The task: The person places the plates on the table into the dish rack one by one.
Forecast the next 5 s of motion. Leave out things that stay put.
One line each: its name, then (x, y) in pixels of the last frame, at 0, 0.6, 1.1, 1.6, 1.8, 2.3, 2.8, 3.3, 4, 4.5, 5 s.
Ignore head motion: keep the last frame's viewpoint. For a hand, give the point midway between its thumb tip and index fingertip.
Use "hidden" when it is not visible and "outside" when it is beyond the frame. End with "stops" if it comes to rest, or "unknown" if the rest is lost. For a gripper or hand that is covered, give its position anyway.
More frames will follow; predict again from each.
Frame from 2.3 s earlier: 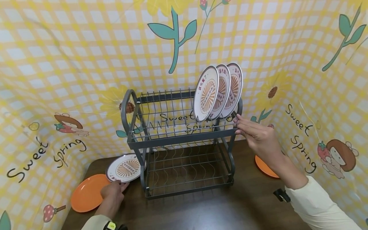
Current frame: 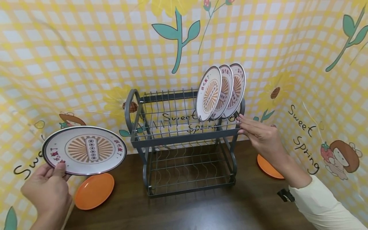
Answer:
white patterned plate: (85, 150) (103, 146) (127, 138) (156, 134) (166, 134) (174, 136) (195, 108) (210, 79) (197, 75) (195, 87) (196, 94)
left hand: (57, 156) (73, 149) (97, 145) (125, 140) (134, 139) (142, 138) (140, 129) (151, 130) stops
right hand: (231, 128) (232, 128) (234, 123) (208, 129) (200, 128) (197, 137) (218, 119) (225, 97) (205, 85) (199, 90) (196, 91)

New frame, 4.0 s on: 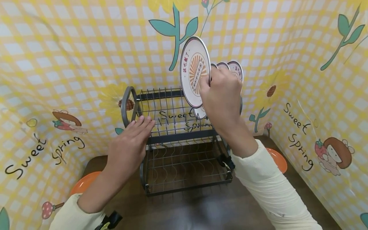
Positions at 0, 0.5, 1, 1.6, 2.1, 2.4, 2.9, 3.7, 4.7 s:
white patterned plate: (195, 72) (193, 85) (193, 91) stops
right hand: (204, 83) (197, 87) (194, 88) (198, 92) (195, 90) (195, 90) (243, 106) (273, 160) (274, 172)

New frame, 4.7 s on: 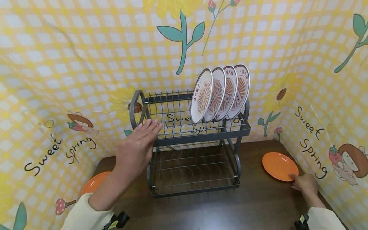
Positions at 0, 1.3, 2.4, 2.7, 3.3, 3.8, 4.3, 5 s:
orange plate: (280, 167) (282, 161) (281, 147) (282, 141) (277, 138) (258, 140) (242, 133) (221, 91)
right hand: (284, 178) (292, 167) (291, 148) (293, 144) (291, 139) (283, 137) (266, 131) (241, 98)

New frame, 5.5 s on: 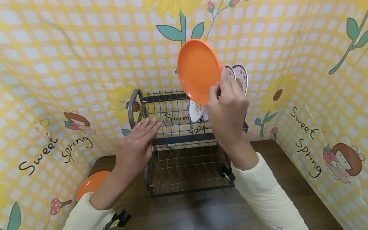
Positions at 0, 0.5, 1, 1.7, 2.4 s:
orange plate: (200, 72) (189, 83) (187, 92) (186, 101) (187, 103)
right hand: (213, 74) (195, 77) (185, 86) (181, 88) (183, 91)

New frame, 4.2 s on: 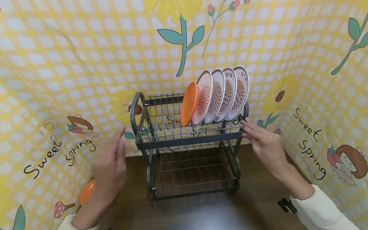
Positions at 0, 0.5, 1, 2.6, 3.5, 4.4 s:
orange plate: (88, 191) (88, 191) (102, 190) (93, 178) (91, 158) (122, 143)
left hand: (118, 135) (85, 181) (83, 198) (74, 188) (76, 162) (96, 146)

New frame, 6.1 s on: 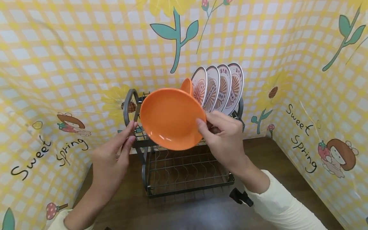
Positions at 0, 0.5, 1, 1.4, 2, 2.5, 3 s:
orange plate: (173, 119) (180, 87) (170, 79) (169, 88) (172, 103) stops
left hand: (132, 130) (144, 131) stops
right hand: (191, 119) (195, 88) (175, 75) (164, 82) (160, 85) (163, 87) unknown

